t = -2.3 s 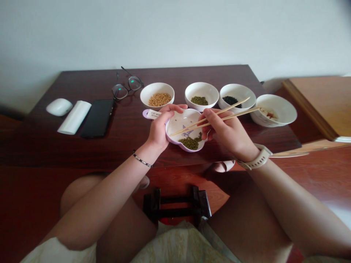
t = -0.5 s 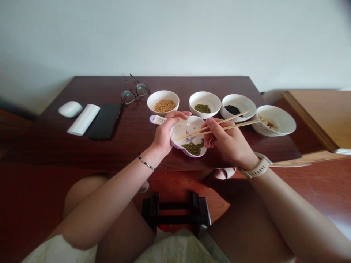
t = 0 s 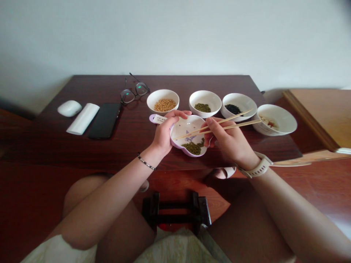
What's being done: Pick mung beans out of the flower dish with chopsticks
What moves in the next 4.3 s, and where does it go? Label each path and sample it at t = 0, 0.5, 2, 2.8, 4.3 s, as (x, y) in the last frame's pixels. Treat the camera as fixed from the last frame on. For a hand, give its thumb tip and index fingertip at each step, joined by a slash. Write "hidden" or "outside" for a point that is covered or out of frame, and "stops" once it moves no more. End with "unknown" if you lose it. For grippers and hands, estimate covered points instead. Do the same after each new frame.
right hand: (207, 118)/(201, 132) (207, 120)/(200, 134) (205, 123)/(202, 139) (205, 124)/(199, 137) (202, 127)/(205, 145)

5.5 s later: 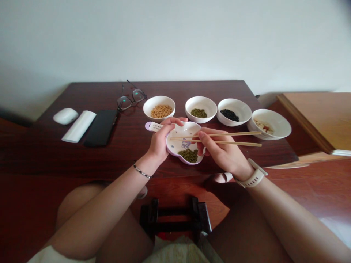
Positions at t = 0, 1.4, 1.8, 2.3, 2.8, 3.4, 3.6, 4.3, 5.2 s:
pair of wooden chopsticks: (216, 138) (219, 137) (221, 133) (215, 127) (215, 126) (207, 136) (209, 138) (210, 141) (210, 155)
right hand: (199, 134)/(200, 150) (205, 130)/(192, 135) (209, 124)/(194, 133) (202, 121)/(199, 130) (207, 112)/(199, 130) (195, 125)/(192, 141) (193, 128)/(191, 142) (191, 133)/(189, 146) (184, 147)/(186, 155)

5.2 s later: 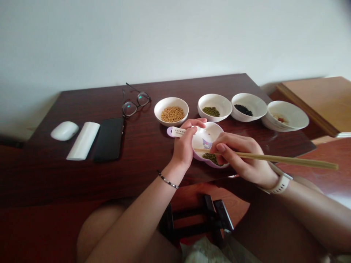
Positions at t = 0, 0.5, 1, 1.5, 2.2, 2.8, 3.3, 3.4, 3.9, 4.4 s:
pair of wooden chopsticks: (250, 156) (249, 165) (248, 166) (248, 168) (248, 169) (245, 170) (243, 172) (243, 171) (240, 171) (239, 170)
right hand: (216, 150)/(216, 158) (213, 155)/(212, 162) (213, 157)/(213, 163) (213, 157)/(214, 164) (211, 158)/(212, 164) (209, 160)/(209, 162) (210, 161)/(210, 163) stops

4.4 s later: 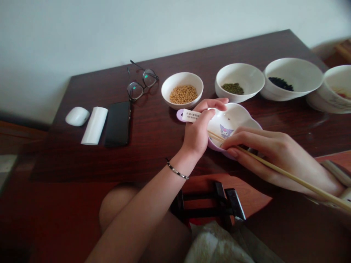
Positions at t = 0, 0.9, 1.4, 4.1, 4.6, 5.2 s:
pair of wooden chopsticks: (269, 164) (304, 140) (313, 116) hidden (347, 119) (331, 114)
left hand: (220, 106)/(224, 113) (214, 110)/(223, 111) stops
right hand: (230, 153)/(225, 154) (252, 124)/(232, 145) (269, 98)/(251, 118) unknown

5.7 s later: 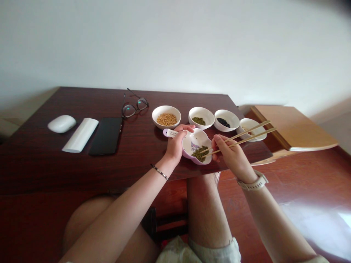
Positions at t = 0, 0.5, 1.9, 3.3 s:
pair of wooden chopsticks: (237, 141) (237, 141) (235, 130) (237, 129)
right hand: (215, 135)/(213, 148) (219, 134)/(217, 147) (215, 129)/(216, 142) (216, 127)/(216, 139)

